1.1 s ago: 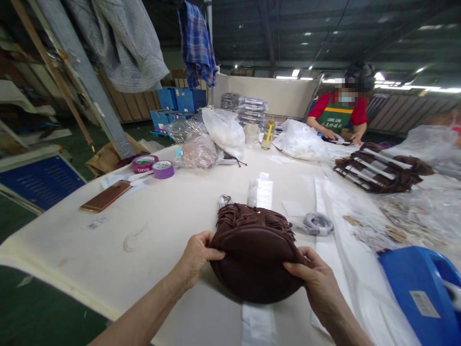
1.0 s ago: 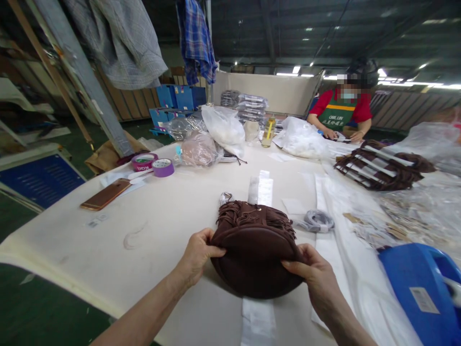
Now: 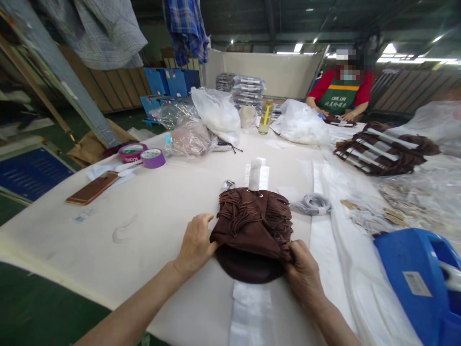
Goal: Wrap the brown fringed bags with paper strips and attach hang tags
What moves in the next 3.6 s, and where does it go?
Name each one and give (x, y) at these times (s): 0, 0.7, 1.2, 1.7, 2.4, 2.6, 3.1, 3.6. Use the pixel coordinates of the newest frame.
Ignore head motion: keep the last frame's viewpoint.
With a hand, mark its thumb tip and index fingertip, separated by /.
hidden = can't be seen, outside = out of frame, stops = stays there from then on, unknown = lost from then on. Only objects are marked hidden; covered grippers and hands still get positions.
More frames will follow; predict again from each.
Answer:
left hand: (224, 237)/(219, 224) (253, 262)/(266, 253) (256, 267)/(263, 248) (256, 263)/(262, 248) (221, 252)/(228, 239) (201, 260)/(207, 243) (250, 232)/(251, 215) (221, 209)/(213, 197)
right hand: (286, 257)/(287, 262) (290, 260)/(289, 255) (255, 272)/(248, 249) (294, 254)/(301, 240) (249, 246)/(256, 228) (247, 247)/(253, 229) (252, 248)/(251, 232) (250, 251)/(247, 232)

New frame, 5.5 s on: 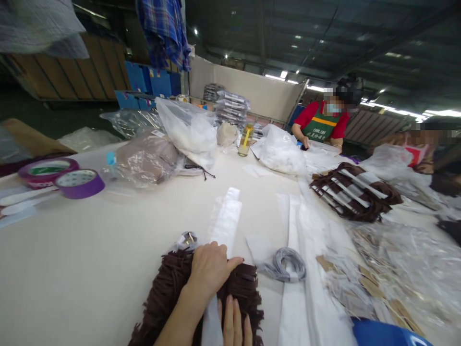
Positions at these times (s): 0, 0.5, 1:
brown fringed bag: (198, 303) (201, 288) (199, 278)
coiled strap in gray wrap: (289, 264) (288, 262) (288, 250)
left hand: (238, 256)/(223, 257) (236, 263)/(224, 263) (228, 288)/(229, 284)

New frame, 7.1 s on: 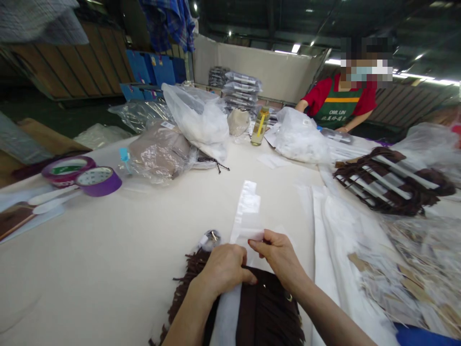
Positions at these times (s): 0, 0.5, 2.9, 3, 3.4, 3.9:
brown fringed bag: (238, 309) outside outside outside outside outside
translucent paper strip: (249, 248) (244, 290) outside outside outside outside
left hand: (254, 279)/(244, 269) (230, 298)/(240, 296) outside unknown
right hand: (251, 242)/(253, 248) (255, 270)/(251, 275) outside outside outside outside

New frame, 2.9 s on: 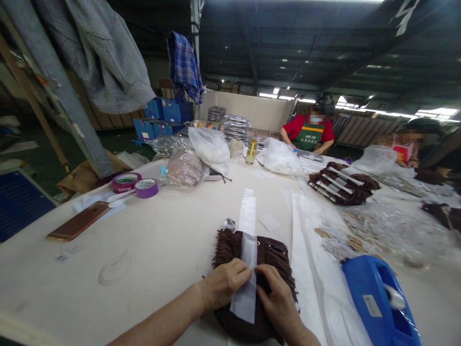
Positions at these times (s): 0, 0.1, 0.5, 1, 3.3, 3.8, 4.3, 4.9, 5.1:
brown fringed bag: (254, 281) (254, 280) (253, 279) (253, 278) (266, 292) (254, 289) (254, 290) (256, 281) (256, 280)
translucent paper strip: (246, 274) (248, 275) (250, 274) (250, 281) (257, 276) (250, 276) (251, 269) stops
white paper card: hidden hidden hidden hidden hidden hidden outside (246, 343) (248, 331)
right hand: (265, 286)/(256, 271) (265, 287)/(257, 270) (263, 288)/(253, 276) (262, 291)/(252, 281) unknown

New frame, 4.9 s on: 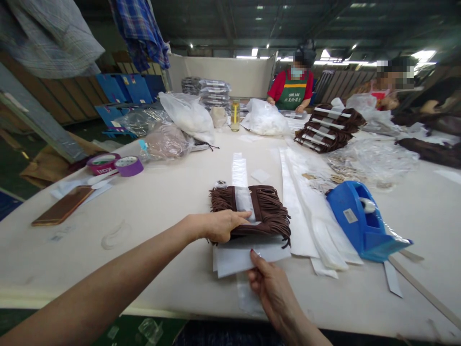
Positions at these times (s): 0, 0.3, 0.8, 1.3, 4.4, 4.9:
translucent paper strip: (244, 203) (245, 202) (245, 209) (244, 216) (248, 222) (248, 220)
white paper card: (249, 257) (249, 250) (266, 248) (217, 248) stops
left hand: (223, 233)/(258, 229) (224, 233)/(260, 230) (241, 262)/(253, 228) (235, 258)/(255, 231) (243, 250)/(252, 246) (247, 247)/(241, 223)
right hand: (249, 249)/(251, 258) (248, 245)/(250, 251) (243, 246)/(242, 254) (275, 288)/(268, 277) unknown

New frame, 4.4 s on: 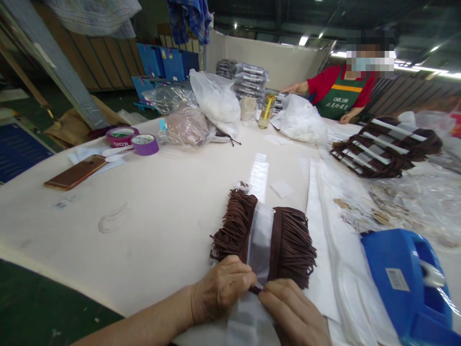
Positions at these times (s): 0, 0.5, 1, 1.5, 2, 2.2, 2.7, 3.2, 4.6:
translucent paper strip: (259, 252) (259, 247) (261, 248) (260, 246) (261, 239) (262, 237) (258, 241) (261, 242) (257, 241)
left hand: (245, 288)/(258, 288) (251, 285)/(251, 255) (246, 294)/(256, 275) (247, 281)/(253, 264) (254, 272)/(260, 261) (266, 288)/(268, 275) (262, 292)/(265, 272) (251, 287)/(265, 278) (257, 291)/(265, 274)

